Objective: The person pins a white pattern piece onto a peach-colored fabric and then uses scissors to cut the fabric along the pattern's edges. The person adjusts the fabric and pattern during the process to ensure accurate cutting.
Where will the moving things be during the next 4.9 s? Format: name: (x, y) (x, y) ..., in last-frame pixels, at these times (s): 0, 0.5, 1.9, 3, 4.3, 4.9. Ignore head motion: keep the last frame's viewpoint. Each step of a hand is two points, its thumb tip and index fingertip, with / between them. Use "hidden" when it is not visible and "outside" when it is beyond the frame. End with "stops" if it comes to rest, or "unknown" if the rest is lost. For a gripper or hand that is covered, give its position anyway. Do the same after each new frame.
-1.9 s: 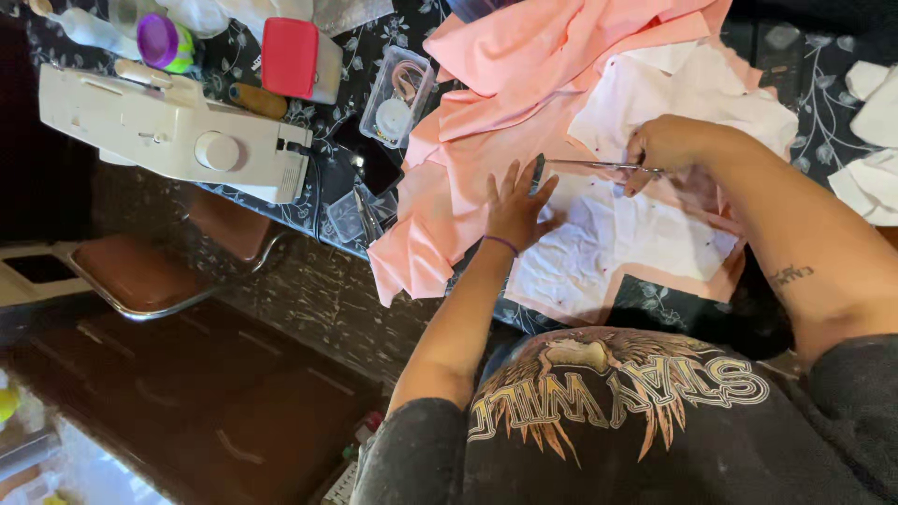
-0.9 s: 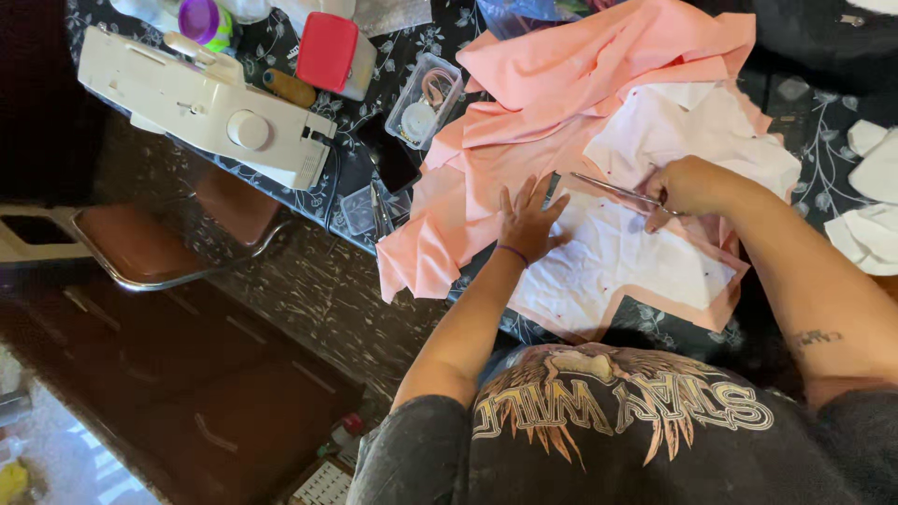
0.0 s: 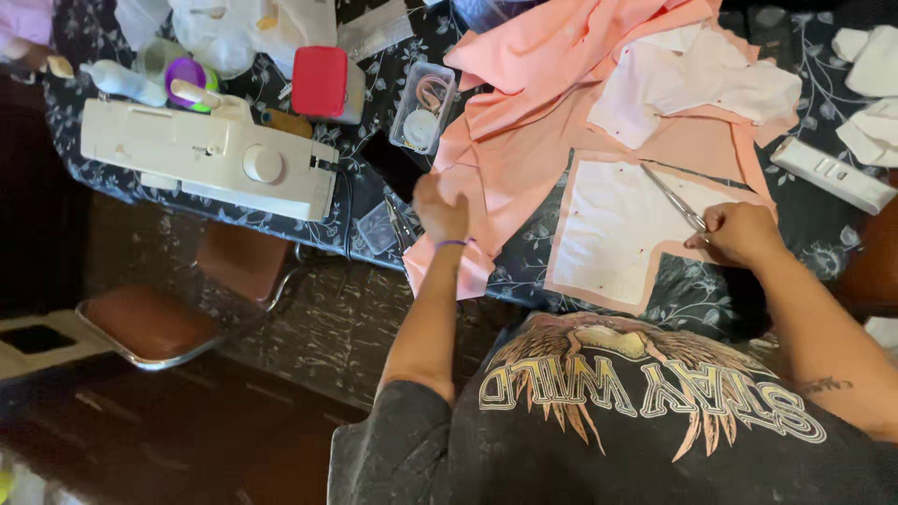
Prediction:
metal scissors: (681, 205) (737, 211) (804, 262) stops
white L-shaped pattern piece: (620, 217) (620, 217) (634, 214) (651, 217) (632, 214) (632, 214)
left hand: (460, 194)/(437, 173) (407, 189)/(390, 170) (552, 274)/(541, 276) (644, 266)/(613, 223) (553, 279)/(533, 268) (553, 281)/(537, 273)
right hand: (704, 236)/(718, 238) (731, 244)/(744, 245) (807, 289)/(810, 283) (751, 277)/(768, 220) (786, 307)/(805, 254) (786, 306)/(803, 254)

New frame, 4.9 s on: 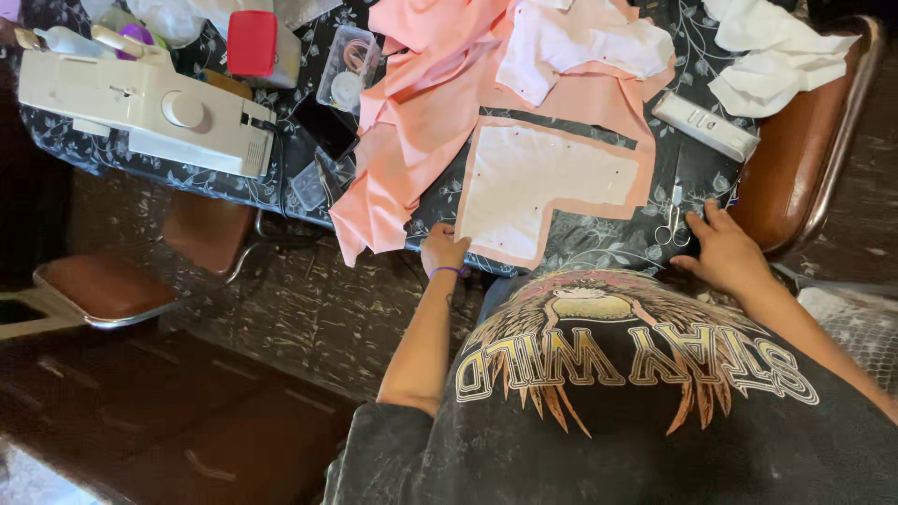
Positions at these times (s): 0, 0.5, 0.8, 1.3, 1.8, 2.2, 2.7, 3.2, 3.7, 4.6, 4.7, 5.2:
left hand: (466, 239)/(454, 233) (467, 239)/(459, 241) (467, 239)/(460, 242) (464, 230)/(449, 254) (408, 208)/(369, 190) (416, 205)/(417, 207) (456, 236)/(438, 238) (460, 225)/(452, 197) (393, 223)/(387, 196) (540, 248)/(515, 208) (538, 247)/(515, 208) (480, 227)/(459, 210)

